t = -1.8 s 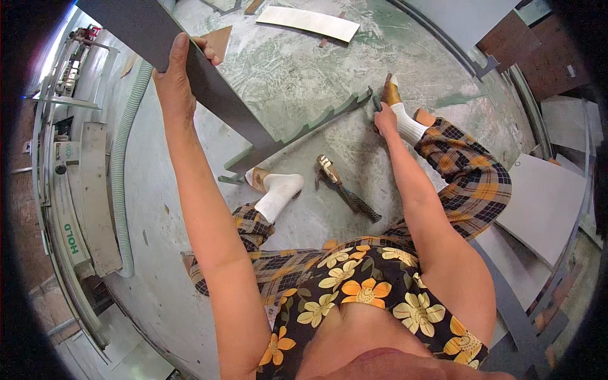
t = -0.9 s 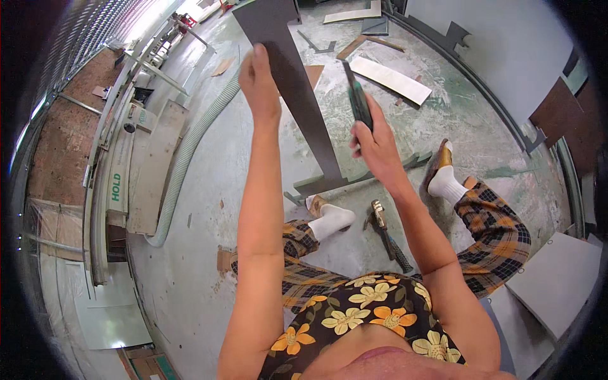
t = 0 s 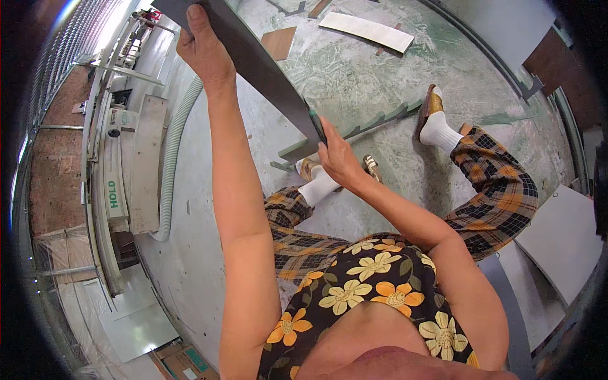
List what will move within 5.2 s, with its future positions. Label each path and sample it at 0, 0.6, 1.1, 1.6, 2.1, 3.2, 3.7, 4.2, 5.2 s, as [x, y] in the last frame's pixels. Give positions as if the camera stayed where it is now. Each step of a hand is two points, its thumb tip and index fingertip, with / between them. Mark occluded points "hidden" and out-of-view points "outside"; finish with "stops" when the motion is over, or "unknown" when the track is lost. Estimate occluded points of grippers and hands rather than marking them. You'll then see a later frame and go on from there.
long grey T-shaped cut-out panel: [270, 81] [275, 76] [268, 84] [262, 84] [264, 80] [279, 90] [276, 89] [271, 84] [244, 62]
green and black utility knife: [316, 125] [356, 129] [323, 105] [325, 123] [322, 74] [322, 97] [348, 150] [356, 144] [378, 95]
left hand: [187, 13]/[208, 9] outside/[232, 11] [208, 4]/[230, 12] [206, 11]/[226, 17] [205, 11]/[224, 9] [186, 15]/[212, 14] [191, 9]/[217, 11] [187, 16]/[211, 18] outside/[122, 4]
right hand: [322, 145]/[323, 118] [360, 142]/[360, 126] [328, 121]/[325, 97] [330, 139]/[328, 120] [325, 102]/[327, 75] [328, 114]/[328, 91] [350, 163]/[350, 147] [354, 155]/[353, 150] [378, 110]/[377, 97]

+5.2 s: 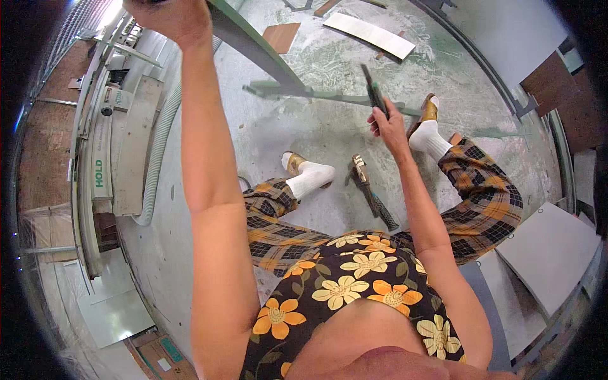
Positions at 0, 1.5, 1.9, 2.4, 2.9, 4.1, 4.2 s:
long grey T-shaped cut-out panel: [252, 46] [275, 59] [282, 61] [283, 62] [285, 63] [297, 65] [295, 62]
green and black utility knife: [375, 95] [334, 65] [379, 113] [385, 91] [376, 110] [402, 86] [404, 79]
left hand: outside [184, 16]/outside [193, 13]/outside [200, 10]/outside [197, 14]/outside [201, 6]/outside [199, 3]/outside
right hand: [373, 110]/[374, 97] [346, 78]/[338, 60] [384, 124]/[379, 113] [389, 98]/[387, 97] [381, 115]/[378, 115] [404, 96]/[405, 90] [402, 87]/[405, 81]

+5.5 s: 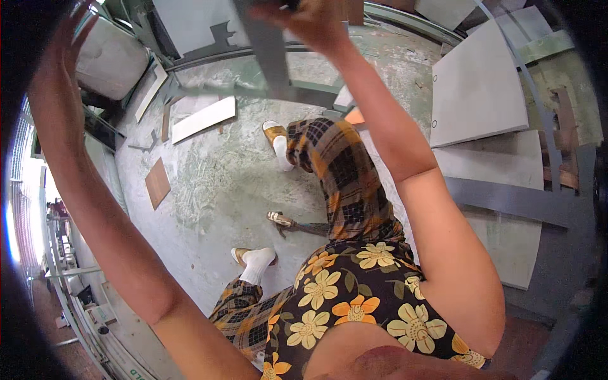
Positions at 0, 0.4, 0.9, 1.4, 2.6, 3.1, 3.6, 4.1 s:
long grey T-shaped cut-out panel: [269, 46] [449, 45] [487, 102] [390, 160] stops
green and black utility knife: hidden [492, 51] [521, 98] [524, 97] hidden hidden hidden hidden
right hand: [250, 17]/outside [467, 30]/[482, 37] [507, 83]/[512, 95] [513, 93]/[514, 103] [366, 156]/[365, 157] [405, 113]/[403, 114] [344, 57]/[346, 58] [231, 19]/[232, 13]

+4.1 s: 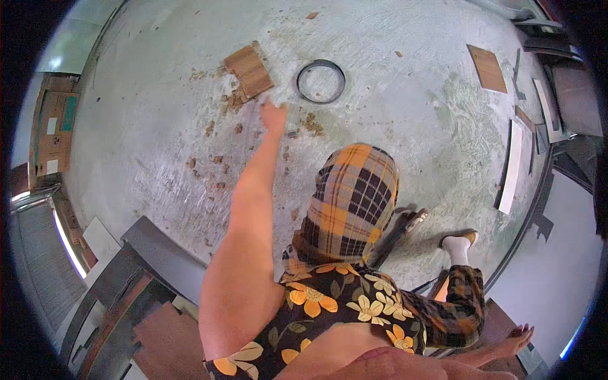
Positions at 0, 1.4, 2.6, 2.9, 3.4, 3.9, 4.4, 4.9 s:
chipped brown wooden board: [248, 72] [379, 122] [411, 173] [411, 173] [421, 181] [412, 175] [410, 180] [414, 180]
wooden-handled chisel: [413, 222] [407, 226] [421, 223] [421, 182] [394, 112] [410, 126] [414, 151] [414, 152]
left hand: [284, 106]/[267, 96] [348, 139]/[343, 111] [435, 85]/[453, 73] [440, 160]/[439, 131] [405, 94]/[397, 77] [418, 104]/[400, 83] [426, 134]/[418, 113] [426, 135]/[418, 117]
right hand: [530, 332]/[533, 327] [389, 235]/[399, 240] [406, 232]/[403, 232] [413, 206]/[413, 200] [395, 169]/[400, 163] [382, 174]/[393, 157] [378, 199]/[379, 185] [390, 184]/[421, 189]

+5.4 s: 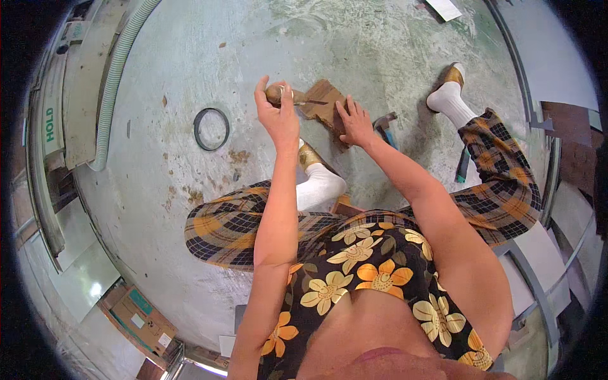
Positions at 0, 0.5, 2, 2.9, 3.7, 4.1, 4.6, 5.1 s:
chipped brown wooden board: [327, 106] [337, 122] stops
wooden-handled chisel: [296, 97] [297, 98] [314, 96] [322, 86] [325, 84] [314, 86] [315, 86] [341, 75]
claw hammer with blue and black handle: [388, 136] [388, 136] [386, 115] [360, 106] [358, 102] [458, 75] hidden hidden
left hand: [288, 86]/[268, 78] [303, 87]/[283, 81] [324, 92]/[306, 84] [333, 91]/[318, 78] [335, 90]/[321, 78] [328, 90]/[314, 82] [327, 91]/[313, 78] [352, 84]/[339, 68]
right hand: [344, 137]/[339, 103] [387, 133]/[398, 124] [386, 124]/[381, 118] [367, 122]/[364, 113] [360, 115]/[360, 106] [455, 93]/[442, 79] [487, 159]/[484, 150] [563, 164]/[558, 152]

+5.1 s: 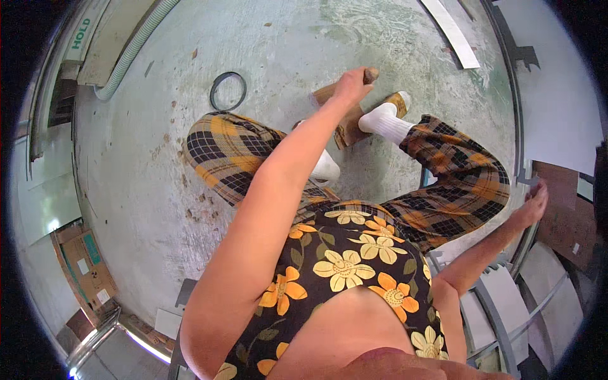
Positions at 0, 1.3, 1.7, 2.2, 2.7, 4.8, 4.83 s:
wooden-handled chisel: [365, 78] [374, 79] [371, 76] [370, 76] [366, 77] [336, 77] [345, 79]
left hand: [371, 88]/[364, 73] [376, 88]/[371, 77] [376, 86]/[367, 74] [373, 83]/[365, 74] [369, 87]/[361, 76] [349, 81]/[340, 69] [350, 82]/[341, 71]
right hand: [543, 189]/[539, 181] [283, 131]/[314, 127] [278, 134]/[309, 126] [277, 130]/[308, 124] [267, 134]/[301, 125] [502, 177]/[500, 178] [494, 185]/[493, 186]

